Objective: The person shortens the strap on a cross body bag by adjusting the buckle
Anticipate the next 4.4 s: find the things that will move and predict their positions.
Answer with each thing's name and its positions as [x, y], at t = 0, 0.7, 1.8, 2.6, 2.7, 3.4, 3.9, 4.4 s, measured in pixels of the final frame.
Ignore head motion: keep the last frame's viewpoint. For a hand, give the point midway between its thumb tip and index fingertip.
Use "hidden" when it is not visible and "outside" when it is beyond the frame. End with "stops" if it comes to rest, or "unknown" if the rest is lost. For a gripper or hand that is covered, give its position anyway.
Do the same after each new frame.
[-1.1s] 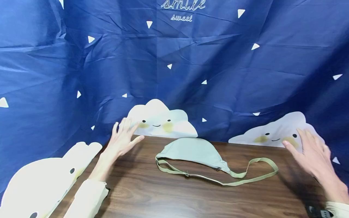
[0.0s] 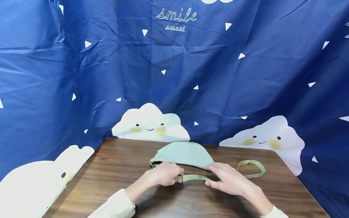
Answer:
light green crossbody bag with strap: [184, 154] [192, 154] stops
left hand: [184, 178] [193, 162] [193, 159] [194, 162] [194, 162] [194, 160] [192, 159] [191, 157]
right hand: [207, 174] [197, 163] [198, 161] [198, 163] [198, 163] [199, 161] [195, 160] [195, 159]

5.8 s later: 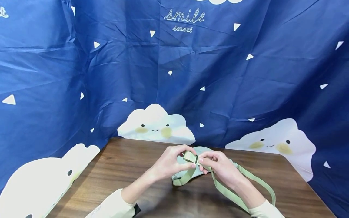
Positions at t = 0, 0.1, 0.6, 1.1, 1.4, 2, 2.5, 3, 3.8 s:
light green crossbody bag with strap: [198, 157] [199, 157] [198, 158] [202, 160] [203, 161] [199, 163] stops
right hand: [202, 163] [202, 163] [202, 160] [215, 151] [223, 149] [206, 158] [209, 163] stops

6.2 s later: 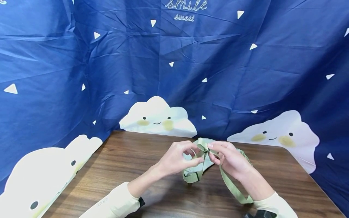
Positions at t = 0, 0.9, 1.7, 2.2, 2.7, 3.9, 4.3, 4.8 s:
light green crossbody bag with strap: [204, 157] [205, 157] [203, 147] [190, 146] [196, 145] [200, 150] stops
left hand: [206, 157] [209, 156] [182, 150] [177, 154] [201, 148] [201, 148] [202, 149] [199, 146]
right hand: [212, 149] [220, 143] [242, 134] [220, 151] [205, 148] [210, 150] [206, 150] [209, 149]

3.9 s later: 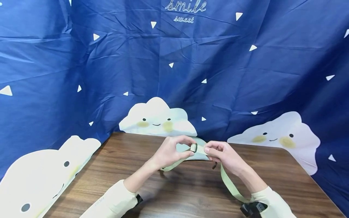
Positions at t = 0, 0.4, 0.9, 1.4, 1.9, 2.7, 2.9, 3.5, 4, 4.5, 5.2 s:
left hand: [198, 148] [199, 149] [197, 146] [197, 146] [198, 147] [199, 153] [199, 152] [193, 153] [190, 151] [202, 149] [200, 151]
right hand: [208, 151] [203, 151] [207, 150] [205, 150] [207, 149] [203, 153] [205, 151] [214, 143] [216, 142] [204, 152] [204, 153]

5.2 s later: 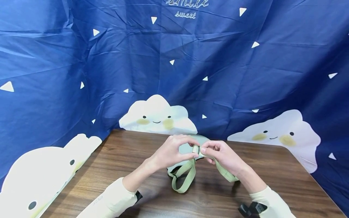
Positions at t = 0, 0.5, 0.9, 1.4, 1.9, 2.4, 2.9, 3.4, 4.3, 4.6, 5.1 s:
right hand: [206, 153] [209, 151] [206, 152] [208, 151] [209, 151] [207, 153] [207, 155] [215, 148] [216, 147] [207, 154] [211, 156]

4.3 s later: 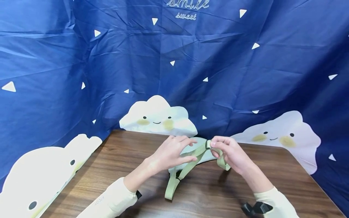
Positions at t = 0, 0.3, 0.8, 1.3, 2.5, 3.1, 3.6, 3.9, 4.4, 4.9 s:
light green crossbody bag with strap: [198, 151] [198, 152] [199, 153] [199, 154] [198, 154] [199, 156] [199, 157] [199, 157] stops
right hand: [216, 147] [207, 154] [211, 156] [207, 157] [205, 156] [210, 154] [207, 155] [209, 154] [206, 155] [208, 151]

